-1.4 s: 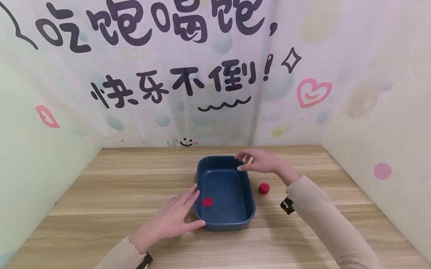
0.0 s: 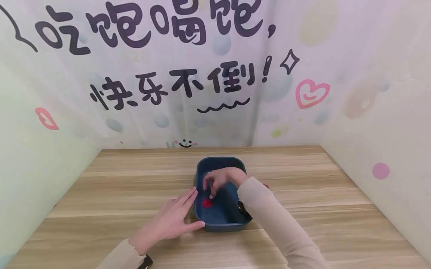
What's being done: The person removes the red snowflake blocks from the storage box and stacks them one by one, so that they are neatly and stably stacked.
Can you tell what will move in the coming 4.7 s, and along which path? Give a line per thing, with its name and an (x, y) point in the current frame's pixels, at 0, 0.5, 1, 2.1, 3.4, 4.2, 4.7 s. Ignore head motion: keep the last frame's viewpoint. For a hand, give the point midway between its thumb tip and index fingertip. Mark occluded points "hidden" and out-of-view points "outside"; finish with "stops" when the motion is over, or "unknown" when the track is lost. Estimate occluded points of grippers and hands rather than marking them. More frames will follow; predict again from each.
red snowflake block: (207, 203) (206, 203) (205, 200) (205, 200) (208, 189) (228, 166) (242, 169)
right hand: (207, 193) (207, 201) (206, 200) (206, 200) (206, 189) (225, 168) (239, 171)

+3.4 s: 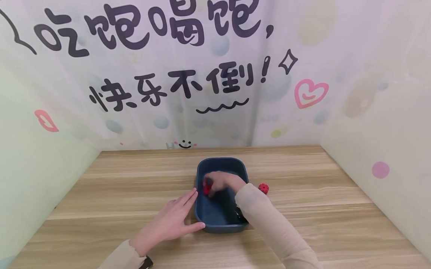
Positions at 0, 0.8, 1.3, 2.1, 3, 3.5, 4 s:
red snowflake block: (207, 190) (227, 166) (241, 169) (261, 179) (265, 186) (265, 187) hidden
right hand: (206, 190) (225, 168) (239, 171) (259, 181) (263, 188) (262, 190) unknown

